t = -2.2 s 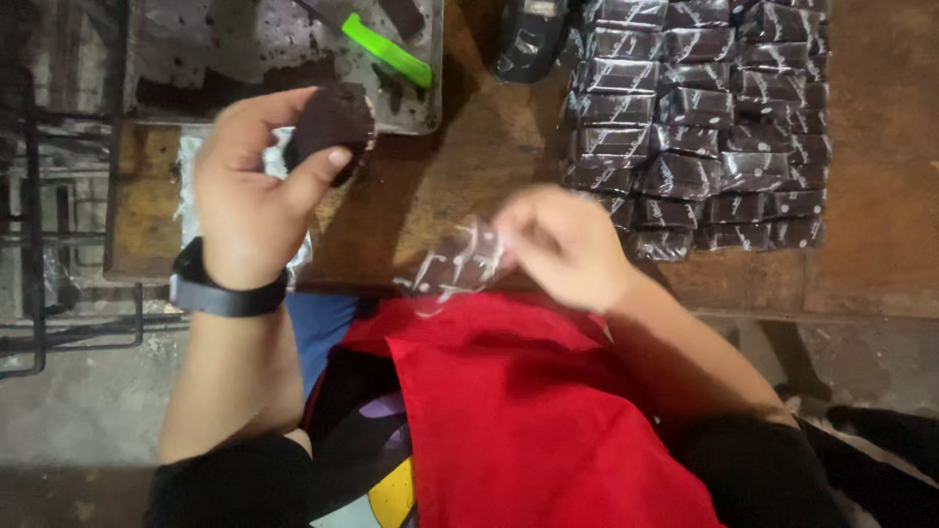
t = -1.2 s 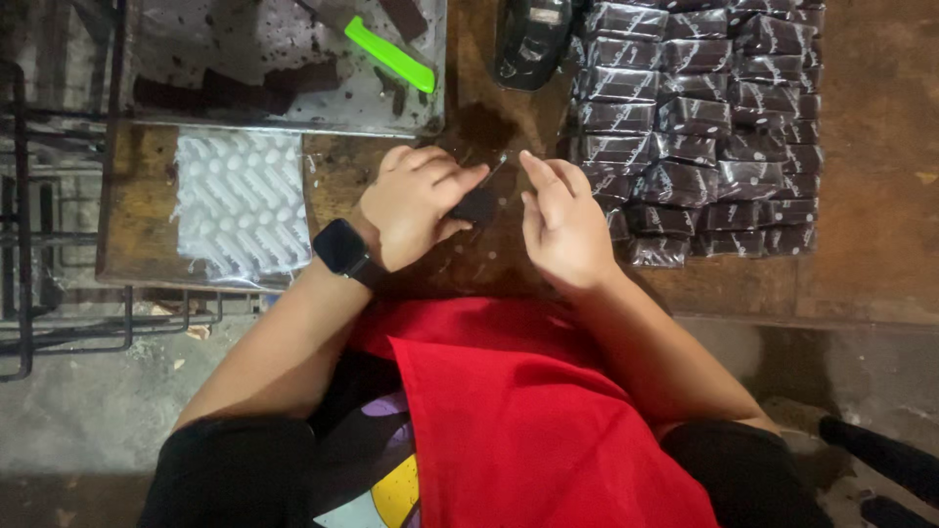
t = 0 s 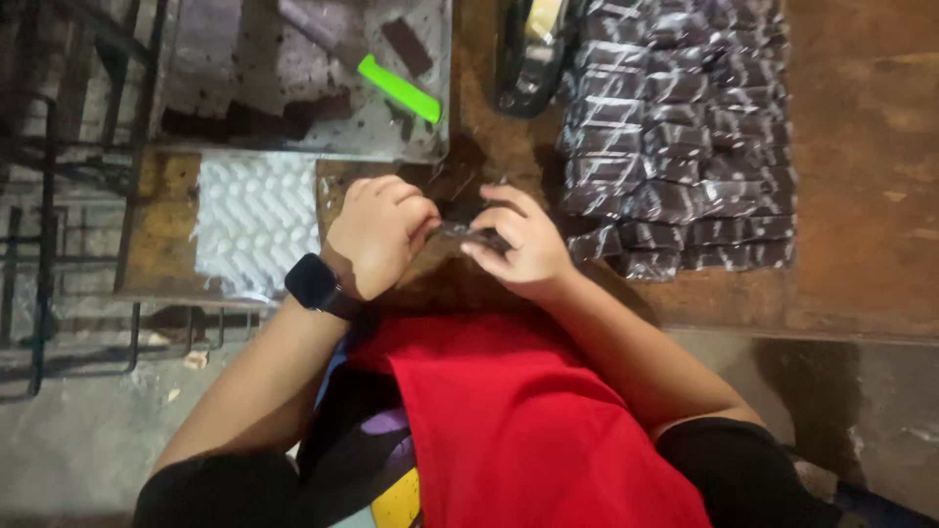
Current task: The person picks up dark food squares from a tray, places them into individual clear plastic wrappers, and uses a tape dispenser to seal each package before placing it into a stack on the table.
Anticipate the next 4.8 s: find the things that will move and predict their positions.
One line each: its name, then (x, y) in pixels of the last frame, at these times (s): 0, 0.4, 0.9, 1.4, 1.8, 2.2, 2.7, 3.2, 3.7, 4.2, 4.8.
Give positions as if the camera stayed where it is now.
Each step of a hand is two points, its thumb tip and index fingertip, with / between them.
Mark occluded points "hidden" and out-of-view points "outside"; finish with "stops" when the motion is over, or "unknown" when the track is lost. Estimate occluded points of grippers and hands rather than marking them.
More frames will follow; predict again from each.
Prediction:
dark brownie piece: (467, 235) (460, 208) (466, 218) (487, 218) (501, 218) (484, 221) (474, 234) (469, 242) (480, 244) (474, 186) (512, 183)
clear printed plastic wrapper: (467, 232) (460, 208) (467, 215) (454, 190) (492, 211) (484, 221) (474, 234) (469, 242) (480, 244) (474, 186) (512, 183)
left hand: (433, 228)/(428, 221) (447, 206)/(442, 191) (452, 216)/(447, 194) (457, 254)/(481, 207) (463, 257)/(484, 212) (461, 244)/(477, 219) (463, 227)/(466, 209) (445, 241)/(465, 227) (434, 272)/(459, 237) (461, 234)/(430, 201) (511, 235)/(478, 148)
right hand: (468, 249)/(477, 223) (470, 213)/(478, 207) (480, 214)/(481, 201) (496, 181)/(485, 169) (500, 190)/(496, 187) (488, 200)/(483, 197) (483, 229)/(480, 221) (493, 243)/(480, 223) (505, 262)/(499, 248) (500, 217)/(513, 210) (538, 234)/(562, 202)

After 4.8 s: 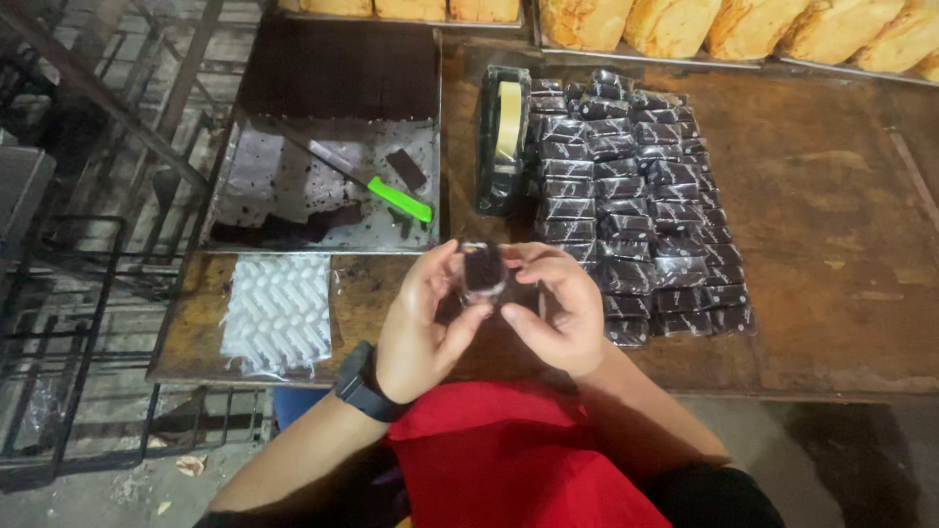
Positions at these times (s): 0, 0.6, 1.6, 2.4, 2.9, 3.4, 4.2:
dark brownie piece: (483, 270) (491, 299) (495, 304) (496, 307) (495, 312) (489, 313) (470, 287)
clear printed plastic wrapper: (483, 270) (491, 299) (495, 304) (496, 307) (495, 312) (489, 313) (470, 287)
left hand: (485, 309)/(455, 245) (494, 333)/(487, 298) (497, 339)/(488, 308) (493, 342)/(476, 292) (489, 347)/(500, 326) (485, 343)/(498, 326) (470, 309)/(464, 284)
right hand: (507, 310)/(521, 281) (502, 327)/(507, 286) (505, 315)/(506, 304) (502, 340)/(516, 302) (501, 342)/(509, 315) (507, 314)/(500, 307) (550, 163)/(554, 147)

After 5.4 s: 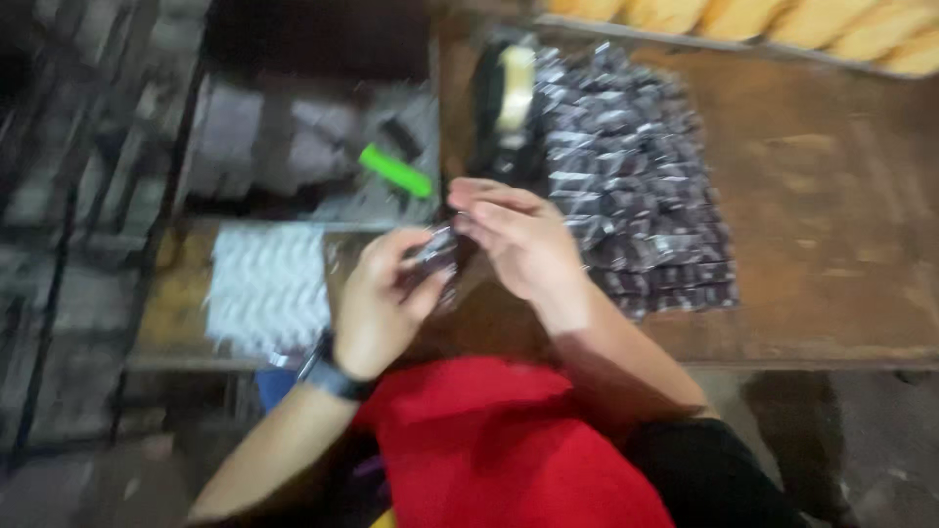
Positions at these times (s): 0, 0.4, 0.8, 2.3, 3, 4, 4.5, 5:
dark brownie piece: (431, 257) (446, 271) (455, 276) (439, 263) (457, 279) (462, 286) (461, 292) (456, 283)
clear printed plastic wrapper: (431, 257) (446, 271) (455, 276) (439, 263) (457, 279) (462, 286) (461, 292) (456, 283)
left hand: (440, 280)/(424, 243) (459, 287)/(446, 247) (465, 297)/(453, 252) (433, 285)/(379, 211) (453, 311)/(450, 279) (461, 321)/(459, 300) (464, 322)/(459, 306) (458, 308)/(433, 282)
right hand: (487, 213)/(476, 198) (473, 250)/(466, 241) (464, 279)/(467, 253) (439, 302)/(451, 249) (468, 307)/(478, 270) (471, 321)/(476, 293) (469, 296)/(476, 272) (484, 319)/(476, 248)

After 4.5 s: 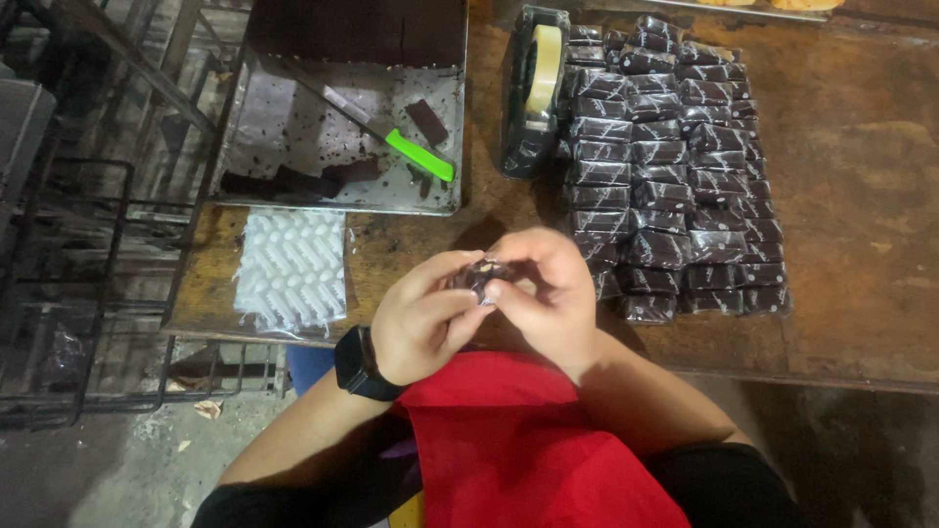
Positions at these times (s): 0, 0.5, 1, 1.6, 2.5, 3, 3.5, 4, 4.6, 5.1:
dark brownie piece: (486, 279) (481, 269) (452, 250) (458, 270) (459, 284) (465, 284) (465, 276) (445, 265) (452, 283) (457, 275)
clear printed plastic wrapper: (486, 279) (481, 269) (452, 250) (458, 270) (459, 284) (465, 284) (465, 276) (445, 265) (452, 283) (457, 275)
left hand: (487, 309)/(482, 293) (483, 294)/(457, 267) (455, 271)/(439, 245) (454, 289)/(452, 275) (455, 274)/(456, 267) (460, 308)/(462, 278) (460, 303)/(465, 280) (447, 274)/(438, 252) (448, 279)/(444, 257) (456, 287)/(455, 259)
right hand: (494, 283)/(502, 258) (508, 308)/(503, 234) (466, 276)/(472, 246) (469, 292)/(463, 267) (468, 278)/(467, 271) (474, 274)/(473, 272) (565, 139)/(566, 126) (550, 119)/(545, 126) (470, 248)/(465, 240) (462, 272)/(467, 251)

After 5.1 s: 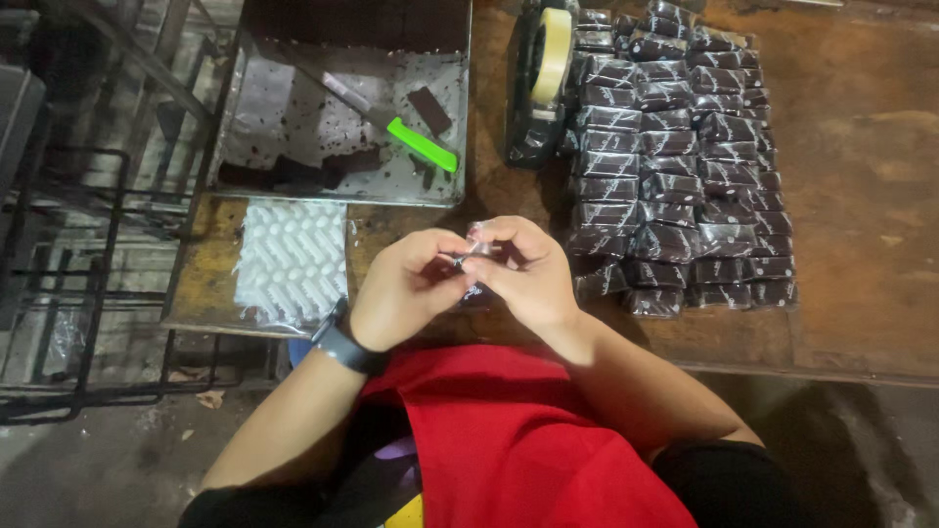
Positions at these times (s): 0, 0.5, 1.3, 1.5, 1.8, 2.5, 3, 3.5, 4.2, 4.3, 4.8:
dark brownie piece: (469, 268) (488, 278) (492, 290) (496, 300) (487, 286) (495, 279) (522, 292) (694, 282) (600, 266) stops
clear printed plastic wrapper: (469, 268) (488, 278) (492, 290) (496, 300) (487, 286) (495, 279) (522, 292) (694, 282) (600, 266) stops
left hand: (469, 281)/(468, 252) (481, 302)/(486, 273) (490, 314)/(478, 277) (477, 324)/(472, 285) (476, 312)/(464, 268) (494, 306)/(484, 249) (494, 321)/(501, 248) (437, 310)/(427, 255) (330, 360)/(321, 328) (332, 352)/(322, 320) (313, 343)/(307, 323)
right hand: (475, 265)/(480, 244) (509, 257)/(500, 235) (501, 269)/(507, 265) (503, 269)/(512, 229) (533, 270)/(522, 249) (514, 280)/(508, 240) (536, 314)/(526, 264) (690, 325)/(703, 288) (613, 326)/(603, 289) (598, 345)/(578, 303) (596, 319)/(593, 282)

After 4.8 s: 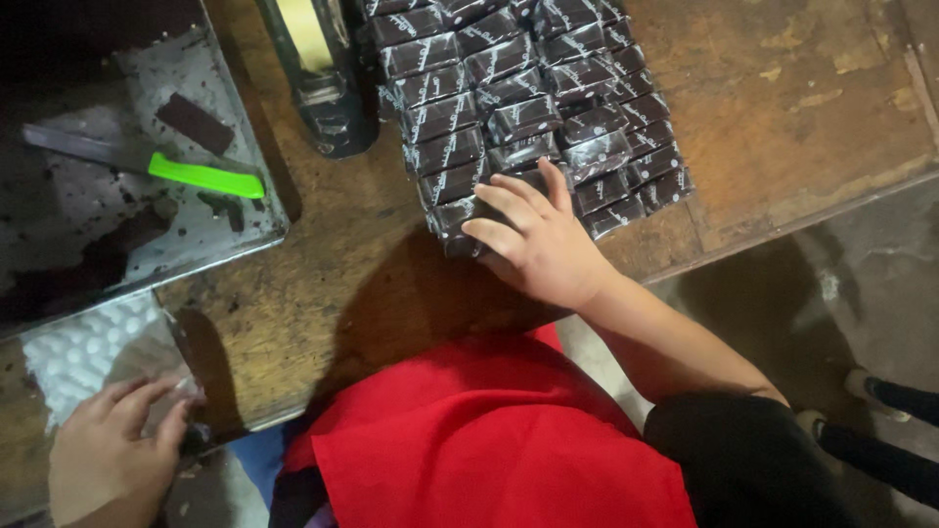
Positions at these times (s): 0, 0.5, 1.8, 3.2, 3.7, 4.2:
clear printed plastic wrapper: (114, 367) (123, 364) (357, 283) (366, 287) stops
dark brownie piece: hidden hidden hidden hidden (343, 287) (360, 274)
left hand: (187, 402)/(170, 383) (189, 409)/(173, 389) (388, 340)/(361, 262) unknown
right hand: (490, 259)/(468, 227) (497, 256)/(502, 222) (418, 345)/(392, 317) (423, 342)/(407, 324) (424, 336)/(406, 320) (408, 316)/(392, 285)

